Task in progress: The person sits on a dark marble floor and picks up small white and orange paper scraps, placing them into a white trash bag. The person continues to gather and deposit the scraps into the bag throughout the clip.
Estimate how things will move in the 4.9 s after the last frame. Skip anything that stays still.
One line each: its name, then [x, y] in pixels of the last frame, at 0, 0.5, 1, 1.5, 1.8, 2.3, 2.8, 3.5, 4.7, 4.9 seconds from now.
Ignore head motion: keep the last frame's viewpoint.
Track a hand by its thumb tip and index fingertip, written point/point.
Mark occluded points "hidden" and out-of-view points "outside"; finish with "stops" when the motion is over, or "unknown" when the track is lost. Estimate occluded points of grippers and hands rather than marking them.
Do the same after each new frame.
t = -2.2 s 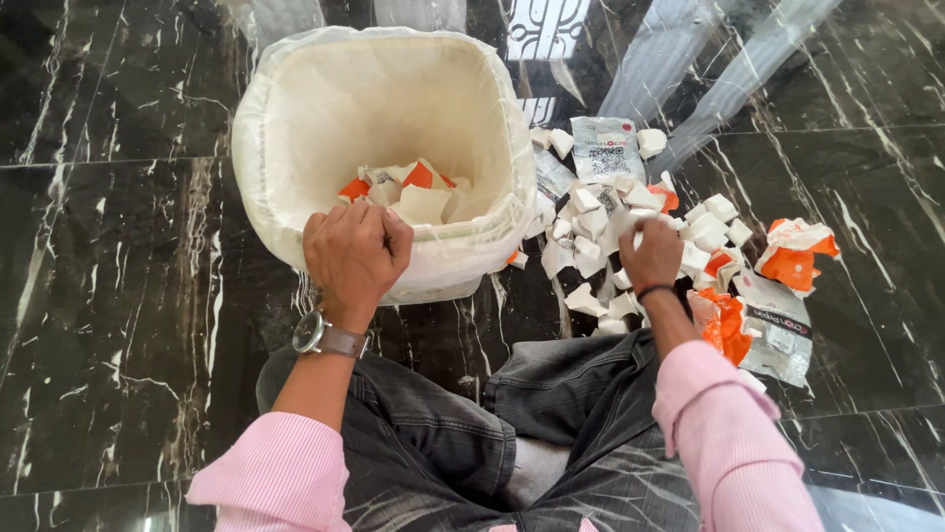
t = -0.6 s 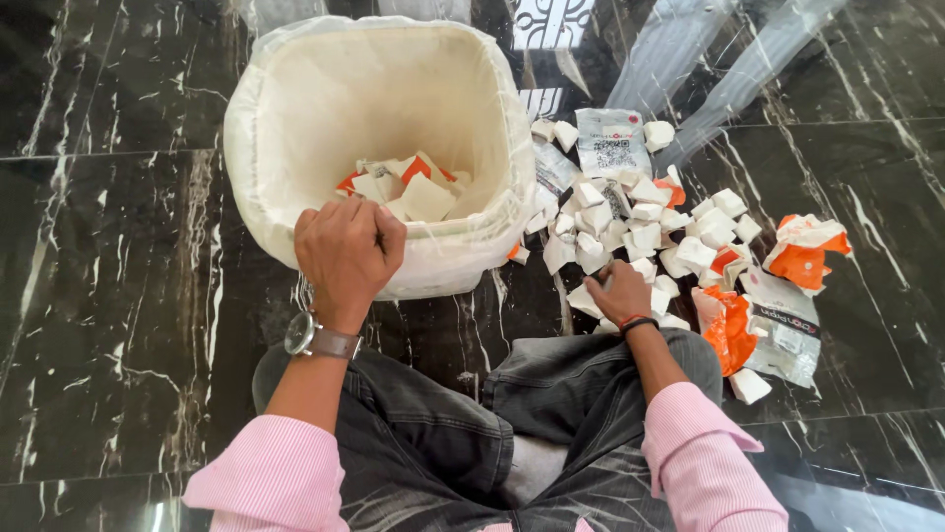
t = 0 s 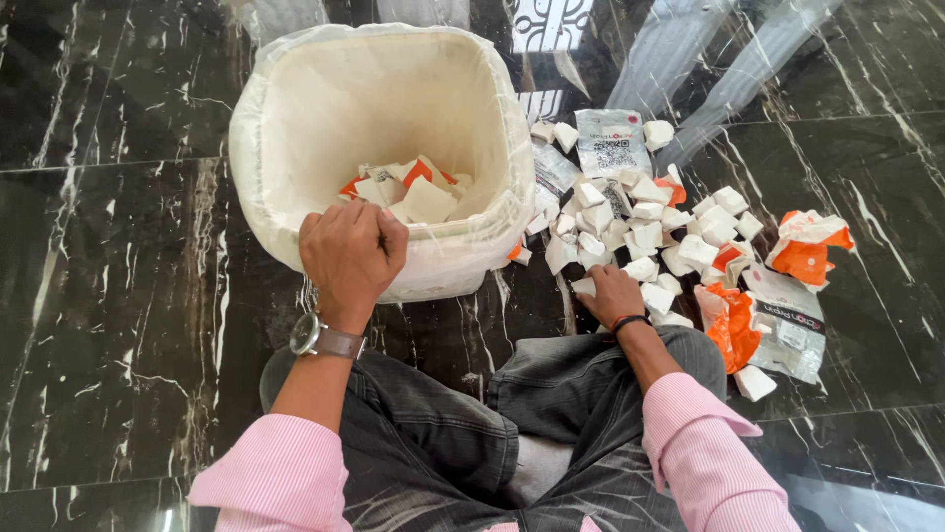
flat white paper scrap: [585, 287] [620, 232] [515, 84] hidden hidden hidden hidden hidden hidden hidden
torn white paper scraps: [560, 256] [560, 256] [560, 256] [560, 256] [560, 256] [560, 256] [560, 256] [549, 264] [603, 260] [601, 258]
right hand: [579, 294]/[593, 274] [616, 233]/[632, 232] [534, 60]/[556, 54] [401, 148]/[436, 61] [408, 138]/[431, 77] [547, 205]/[570, 174] [546, 273]/[571, 246] [546, 268]/[564, 262] [588, 260]/[615, 268] [591, 259]/[610, 262]

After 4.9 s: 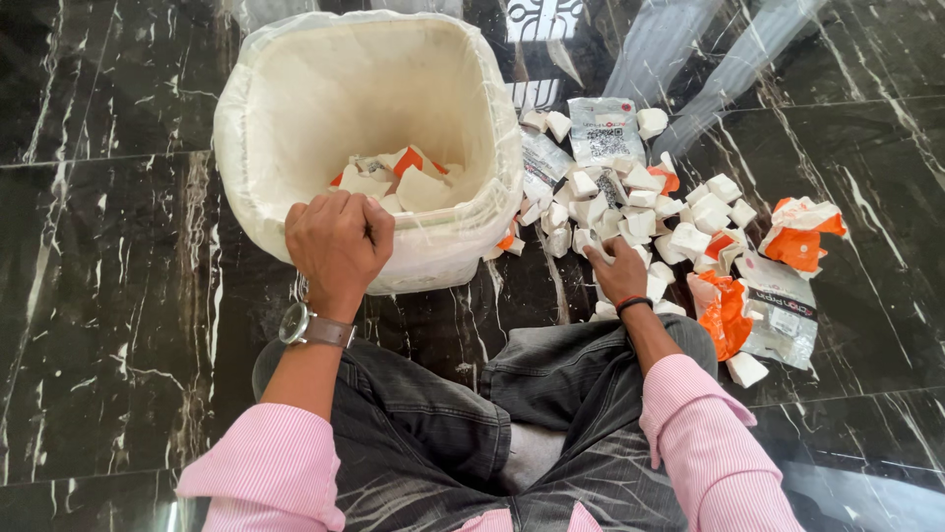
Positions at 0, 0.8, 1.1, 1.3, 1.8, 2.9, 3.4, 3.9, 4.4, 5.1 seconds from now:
torn white paper scraps: [596, 250] [478, 18] [370, 176] stops
small white paper scrap: hidden hidden hidden hidden hidden [605, 261] [571, 121] [423, 176] hidden hidden
right hand: [586, 250]/[606, 253] [440, 34]/[463, 22] [372, 142]/[388, 54] [382, 118]/[401, 64] [555, 160]/[573, 141] [592, 261]/[602, 252] [559, 124]/[568, 113] [419, 130]/[429, 73] [492, 127]/[499, 87] [590, 314]/[612, 293]

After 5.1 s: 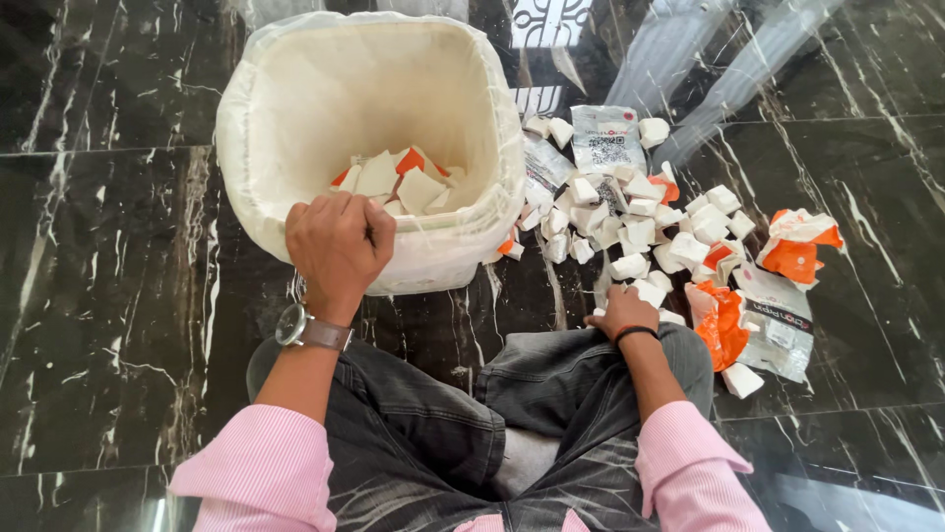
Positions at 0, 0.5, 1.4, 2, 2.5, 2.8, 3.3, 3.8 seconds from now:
chunky white scrap: [600, 313] [602, 256] [436, 105] [422, 198] stops
right hand: [588, 320]/[610, 299] [589, 262]/[609, 247] [422, 124]/[435, 87] [558, 212]/[568, 198] [595, 330]/[610, 313] [590, 290]/[610, 293] [586, 300]/[594, 280] [603, 292]/[612, 263]

